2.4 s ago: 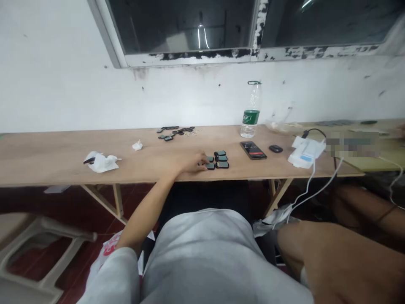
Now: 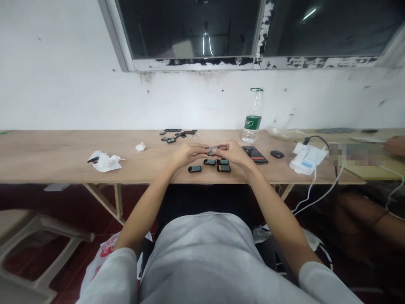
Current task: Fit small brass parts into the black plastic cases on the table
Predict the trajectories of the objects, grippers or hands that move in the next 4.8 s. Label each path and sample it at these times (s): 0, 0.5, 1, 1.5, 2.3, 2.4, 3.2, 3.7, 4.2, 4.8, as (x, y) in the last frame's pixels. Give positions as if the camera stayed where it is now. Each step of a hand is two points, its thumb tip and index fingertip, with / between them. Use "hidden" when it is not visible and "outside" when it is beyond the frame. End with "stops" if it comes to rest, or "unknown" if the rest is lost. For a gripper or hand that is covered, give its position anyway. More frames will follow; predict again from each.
black plastic case with grey-green face: (212, 151) (210, 159) (208, 170) stops
black plastic case with grey-green face: (224, 168) (224, 168) (224, 168) (224, 168) (227, 169) (226, 166) (219, 157) (219, 155) (216, 156) (225, 168)
left hand: (207, 157)/(210, 153) (197, 146)/(199, 149) (190, 165)/(193, 159) (192, 154)/(192, 155) (210, 171)/(209, 164) (213, 170)/(214, 164) (211, 160)/(215, 159) (212, 160)/(216, 159) (208, 154)/(211, 151) (196, 164)/(198, 158)
right hand: (211, 151)/(209, 151) (211, 159)/(208, 156) (210, 170)/(207, 168) (227, 166)/(228, 165) (228, 171)/(227, 166) (227, 167)/(226, 164) (217, 157)/(216, 154) (218, 156)/(216, 154) (216, 155)/(215, 154) (227, 167)/(227, 166)

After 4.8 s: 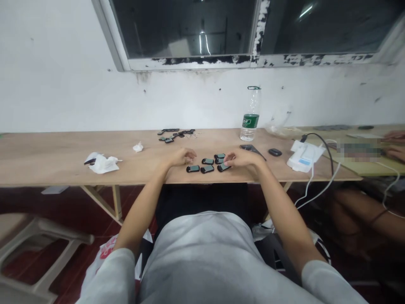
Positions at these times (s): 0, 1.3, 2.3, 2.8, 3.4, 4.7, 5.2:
black plastic case with grey-green face: (220, 156) (220, 156) (220, 156) (220, 156) (220, 156) (215, 143) (213, 143)
left hand: (194, 163)/(196, 158) (180, 156)/(183, 157) (182, 157)/(183, 158) (182, 158)/(183, 157) (180, 155)/(179, 157) (201, 149)/(202, 147) (207, 146)/(210, 141)
right hand: (226, 166)/(225, 165) (229, 160)/(234, 163) (229, 160)/(234, 164) (228, 159)/(234, 163) (228, 156)/(222, 156) (217, 145)/(215, 142) (213, 143)/(210, 140)

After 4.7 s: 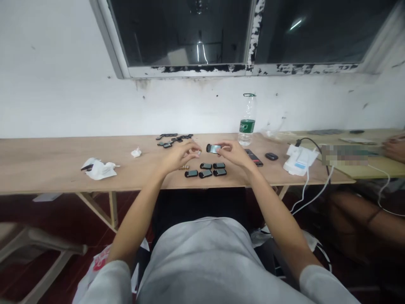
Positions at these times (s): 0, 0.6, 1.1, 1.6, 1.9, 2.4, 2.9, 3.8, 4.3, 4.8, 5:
black plastic case with grey-green face: (213, 149) (212, 148) (210, 149) (206, 154) (222, 154) (217, 160) stops
small brass part: (199, 152) (205, 148) (204, 149) (201, 154) (219, 154) (214, 161) hidden hidden hidden hidden hidden
left hand: (200, 154)/(201, 152) (206, 151)/(208, 146) (206, 151)/(207, 147) (205, 157)/(203, 150) (194, 156)/(193, 153) (187, 168)/(186, 161) (182, 170)/(182, 168) (178, 171)/(179, 168) (179, 169)/(179, 168) (181, 171)/(178, 169) (181, 171)/(178, 169)
right hand: (216, 150)/(213, 147) (212, 148)/(208, 145) (210, 149)/(206, 146) (208, 153)/(204, 150) (225, 154)/(223, 150) (220, 158)/(220, 159) (217, 162)/(219, 164) (222, 166)/(224, 166) (220, 162)/(222, 161) stops

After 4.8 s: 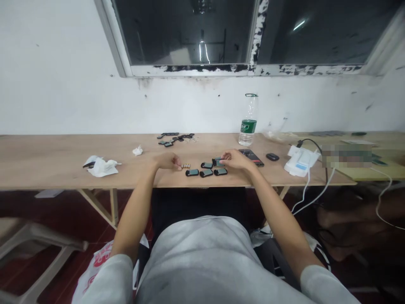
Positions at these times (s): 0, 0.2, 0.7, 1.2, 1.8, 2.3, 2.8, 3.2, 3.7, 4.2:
black plastic case with grey-green face: (218, 162) (218, 163) (219, 163) (219, 162) (212, 157) (210, 157) (208, 159) (208, 159) (222, 163) (221, 165)
small brass part: hidden hidden (177, 165) (175, 166) (198, 159) (204, 158) (203, 159) (204, 159) (218, 163) (216, 165)
left hand: (181, 170)/(178, 168) (182, 170)/(179, 168) (173, 169)/(176, 169) (174, 170)/(176, 168) (200, 161)/(198, 159) (206, 158)/(206, 158) (206, 165)/(206, 157) (208, 163)/(206, 156) (183, 170)/(186, 162) (180, 169)/(182, 166)
right hand: (220, 163)/(222, 162) (219, 163)/(221, 162) (219, 163)/(221, 162) (220, 163)/(221, 162) (214, 154)/(214, 154) (210, 155)/(211, 155) (209, 158)/(208, 157) (209, 157)/(208, 156) (223, 161)/(225, 161) (220, 161)/(222, 162)

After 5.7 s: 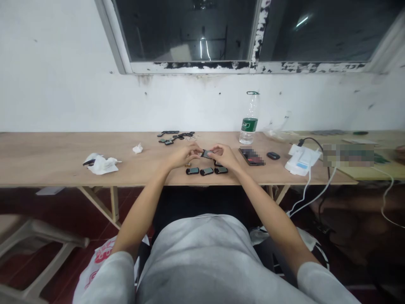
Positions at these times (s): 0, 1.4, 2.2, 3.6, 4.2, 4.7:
black plastic case with grey-green face: (221, 170) (221, 170) (221, 170) (219, 167) (213, 154) (215, 155)
black plastic case with grey-green face: (207, 154) (207, 156) (207, 163) stops
small brass part: (201, 153) (202, 156) hidden (202, 163) stops
left hand: (202, 157)/(203, 154) (205, 160)/(208, 153) (203, 162)/(204, 162) unknown
right hand: (207, 154)/(210, 152) (208, 155)/(209, 153) (227, 166)/(221, 166) (221, 168)/(220, 164) (214, 153)/(215, 153) (215, 155)/(215, 153)

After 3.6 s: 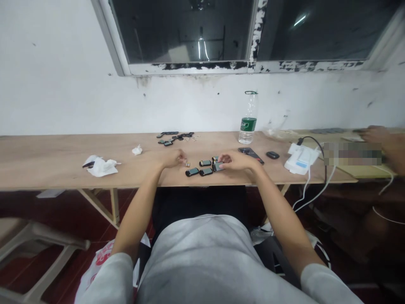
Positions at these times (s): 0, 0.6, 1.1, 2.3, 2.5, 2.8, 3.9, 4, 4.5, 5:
black plastic case with grey-green face: (206, 171) (206, 171) (206, 171) (206, 171) (206, 171) (204, 172) (207, 153) (207, 153) (207, 154) (205, 159)
black plastic case with grey-green face: (218, 167) (212, 154) (214, 155) hidden hidden hidden (220, 168) stops
small brass part: hidden hidden hidden (186, 165) (186, 165) (187, 164) (201, 152) (201, 152) (202, 154) (201, 158)
right hand: (220, 168)/(219, 164) (213, 153)/(214, 154) (214, 155)/(214, 153) (215, 167)/(213, 166) (207, 172)/(205, 171) (207, 175)/(207, 170) (209, 152)/(209, 151) (208, 152)/(209, 150) (207, 153)/(208, 151) (206, 159)/(205, 157)

